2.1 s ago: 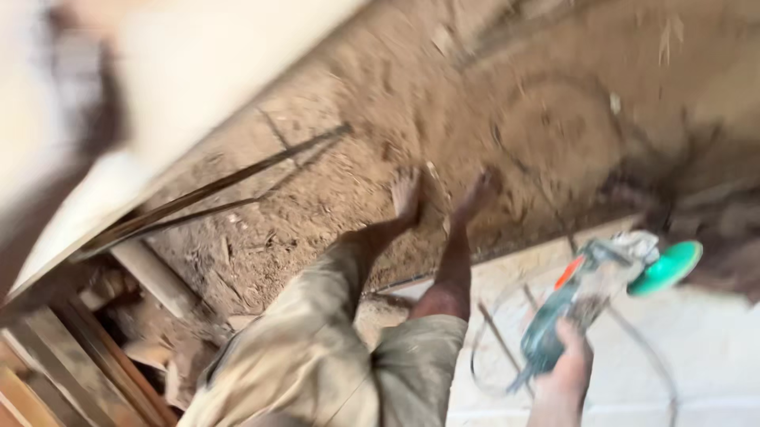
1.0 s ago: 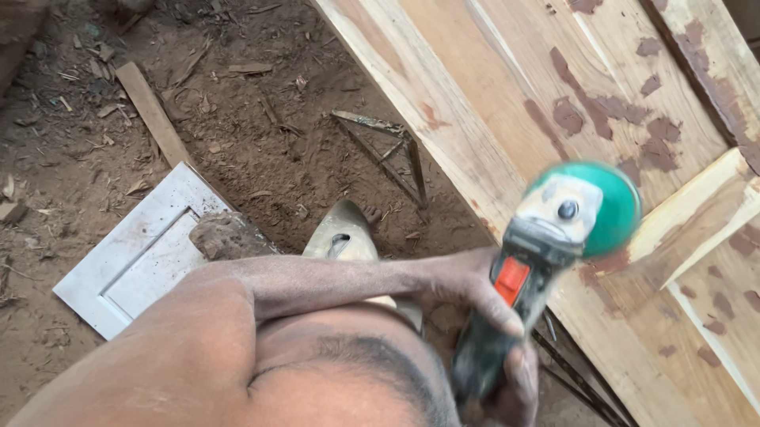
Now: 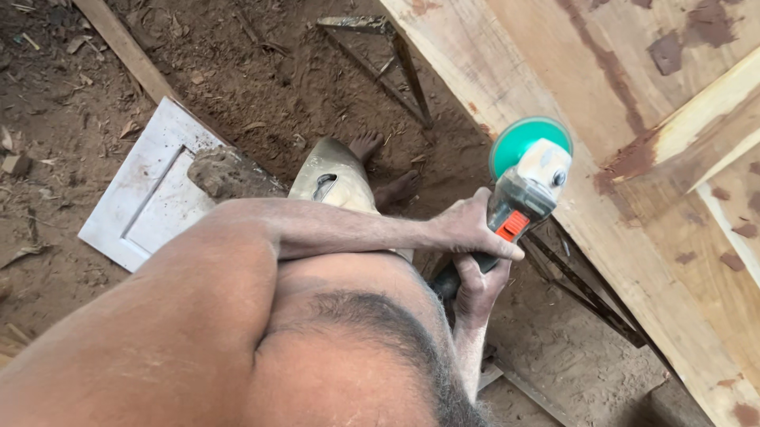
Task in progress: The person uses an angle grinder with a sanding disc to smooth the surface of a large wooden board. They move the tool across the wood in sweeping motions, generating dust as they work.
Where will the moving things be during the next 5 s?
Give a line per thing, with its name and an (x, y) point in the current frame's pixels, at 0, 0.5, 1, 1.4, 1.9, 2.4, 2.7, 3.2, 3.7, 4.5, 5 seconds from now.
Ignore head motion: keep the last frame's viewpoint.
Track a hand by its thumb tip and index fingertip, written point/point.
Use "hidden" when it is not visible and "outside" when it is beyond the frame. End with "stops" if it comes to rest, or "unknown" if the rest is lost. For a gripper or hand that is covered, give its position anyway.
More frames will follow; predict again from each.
angle grinder with green sanding disc: (514, 213) (428, 164) (423, 193) (469, 228) (404, 125) (364, 41) (355, 21) (434, 151) (478, 225) (405, 40) outside
left hand: (513, 256)/(488, 206) (436, 199)/(431, 169) (434, 230)/(435, 205) (464, 266)/(452, 220) (418, 159)/(418, 141) (385, 65)/(384, 52) (375, 52)/(371, 43) (441, 181)/(443, 159) (468, 256)/(468, 238) (417, 77)/(415, 59) outside
right hand: (459, 250)/(490, 222) (399, 213)/(417, 180) (395, 239)/(421, 206) (421, 258)/(451, 236) (383, 173)/(397, 150) (349, 79)/(365, 63) (346, 73)/(360, 56) (408, 190)/(421, 171) (433, 247)/(462, 231) (369, 77)/(394, 62) outside

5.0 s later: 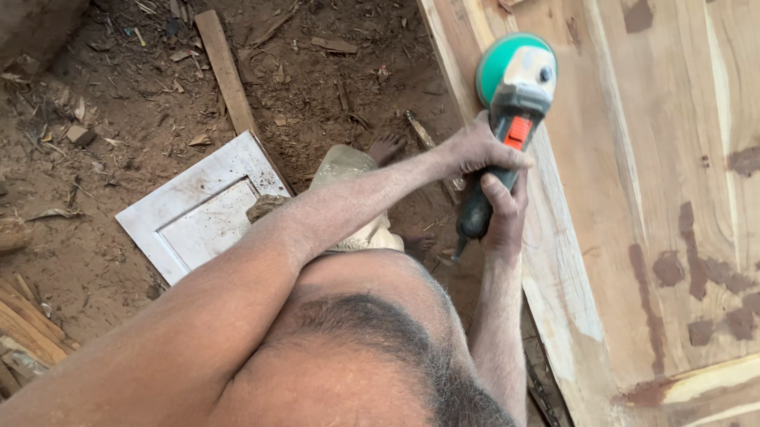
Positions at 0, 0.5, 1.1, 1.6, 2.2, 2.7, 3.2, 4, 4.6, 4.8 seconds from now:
angle grinder with green sanding disc: (513, 128) (493, 72) (513, 216) (487, 203) (484, 91) (482, 203) (469, 336) (473, 308) (452, 138) (445, 89)
left hand: (527, 164)/(519, 140) (512, 111)/(503, 93) (518, 253)/(514, 210) (497, 244)/(490, 187) (503, 130)/(496, 103) (486, 244)/(487, 205) (464, 375)/(469, 344) (466, 346)/(469, 297) (462, 182)/(458, 153) (458, 127)/(450, 107)
right hand: (488, 181)/(500, 147) (473, 132)/(486, 95) (480, 260)/(489, 227) (460, 253)/(473, 217) (464, 148)/(471, 118) (452, 258)/(478, 217) (431, 371)/(447, 341) (433, 346)/(453, 314) (414, 193)/(429, 160) (414, 146)/(433, 108)

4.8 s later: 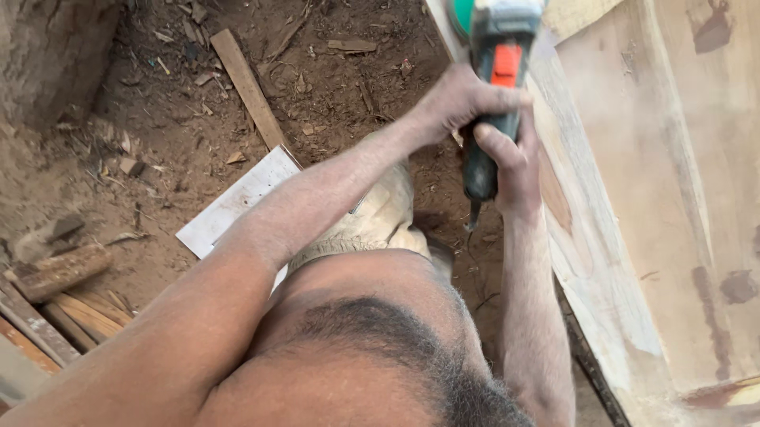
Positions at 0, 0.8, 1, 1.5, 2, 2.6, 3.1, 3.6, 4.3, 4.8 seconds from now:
angle grinder with green sanding disc: (501, 71) (512, 148) (499, 123) (517, 189) (572, 328) (596, 411) (574, 304) (570, 273) (637, 403) outside
left hand: (522, 104)/(510, 87) (529, 185)/(523, 156) (519, 161)/(513, 139) (527, 229)/(524, 202) (569, 369)/(576, 323) outside/(594, 390) (573, 342)/(580, 309) (566, 309)/(560, 274) outside/(640, 383) outside/(620, 401)
right hand: (481, 132)/(492, 93) (487, 208)/(500, 173) (483, 189)/(495, 147) (491, 253)/(524, 195) (538, 376)/(570, 326) outside/(573, 402) (535, 337)/(559, 307) (542, 334)/(574, 277) outside/(622, 398) outside

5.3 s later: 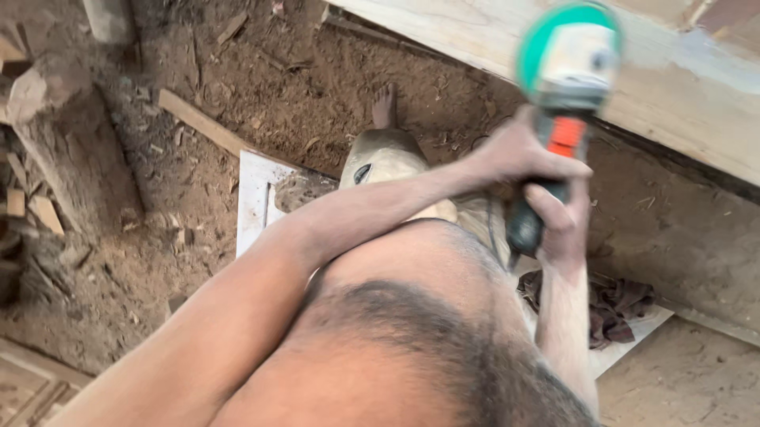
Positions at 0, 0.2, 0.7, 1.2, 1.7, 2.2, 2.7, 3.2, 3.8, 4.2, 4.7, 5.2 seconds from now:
angle grinder with green sanding disc: (560, 125) (435, 81) (671, 155) (733, 208) (521, 71) (378, 35) (541, 115) (660, 170) (421, 6) (505, 27) (678, 161) (599, 75)
left hand: (578, 174)/(572, 139) (468, 117)/(459, 84) (683, 201)/(667, 151) (734, 253)/(701, 186) (539, 114)/(535, 82) (408, 62)/(409, 40) (560, 158)/(556, 112) (657, 217)/(645, 166) (449, 35)/(448, 9) (526, 65)/(525, 42) (668, 202)/(660, 162) (609, 120)/(601, 93)
right hand: (530, 191)/(545, 148) (443, 150)/(454, 90) (637, 214)/(644, 172) (693, 253)/(692, 217) (495, 137)/(511, 95) (386, 102)/(393, 59) (520, 180)/(536, 140) (602, 215)/(623, 185) (417, 68)/(431, 28) (490, 95)/(509, 50) (639, 197)/(648, 167) (574, 128)/(582, 100)

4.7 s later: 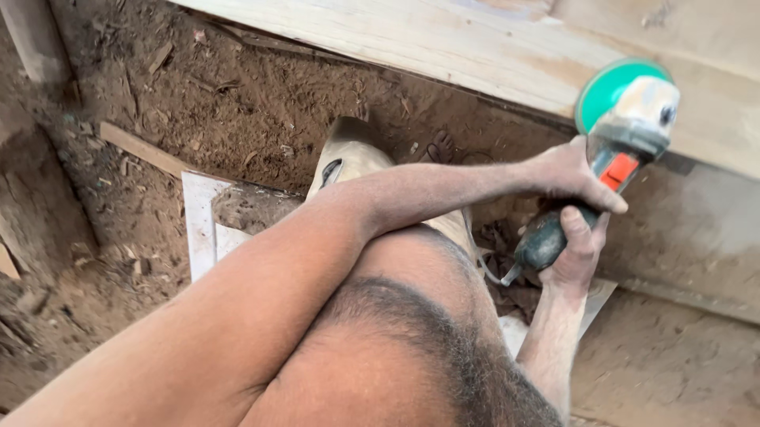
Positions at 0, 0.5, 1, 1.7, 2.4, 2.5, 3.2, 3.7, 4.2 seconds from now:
angle grinder with green sanding disc: (612, 164) (505, 93) (509, 149) (478, 115) (460, 31) (455, 26) (473, 176) (492, 90) outside
left hand: (614, 207)/(607, 163) (527, 135)/(522, 107) (516, 187)/(511, 147) (489, 158)/(488, 118) (477, 75)/(476, 37) (476, 58)/(470, 33) (472, 216)/(463, 166) (499, 134)/(498, 102) outside
right hand: (564, 211)/(581, 175) (482, 152)/(496, 120) (467, 186)/(481, 162) (439, 164)/(464, 139) (425, 86)/(447, 56) (424, 71)/(445, 39) (431, 213)/(458, 189) (455, 132)/(472, 109) outside

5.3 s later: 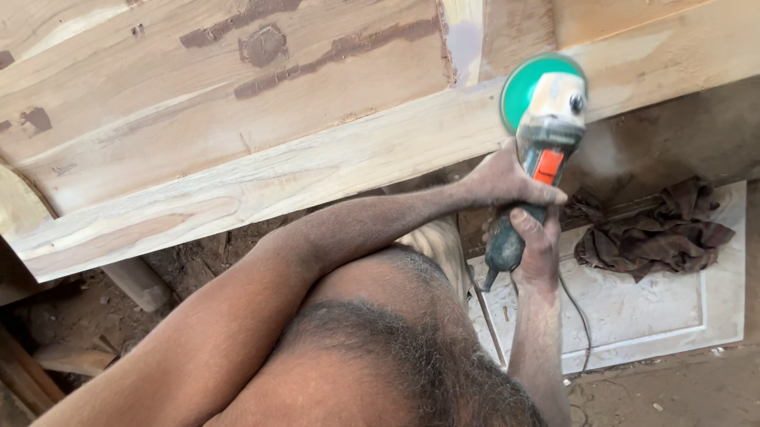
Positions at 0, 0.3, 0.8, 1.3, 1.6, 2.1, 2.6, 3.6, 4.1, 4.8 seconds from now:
angle grinder with green sanding disc: (543, 159) (549, 179) (544, 151) (509, 151) (505, 160) (557, 204) (502, 142) outside outside outside
left hand: (558, 201)/(539, 151) (564, 218)/(548, 165) (561, 193)/(550, 148) (530, 191)/(516, 143) (530, 197)/(515, 154) (571, 243)/(548, 182) (525, 176)/(511, 144) outside outside outside
right hand: (514, 215)/(524, 182) (519, 228)/(530, 196) (516, 209)/(525, 175) (491, 215)/(498, 180) (491, 218)/(498, 181) (529, 255)/(542, 219) (485, 199)/(490, 165) outside outside outside

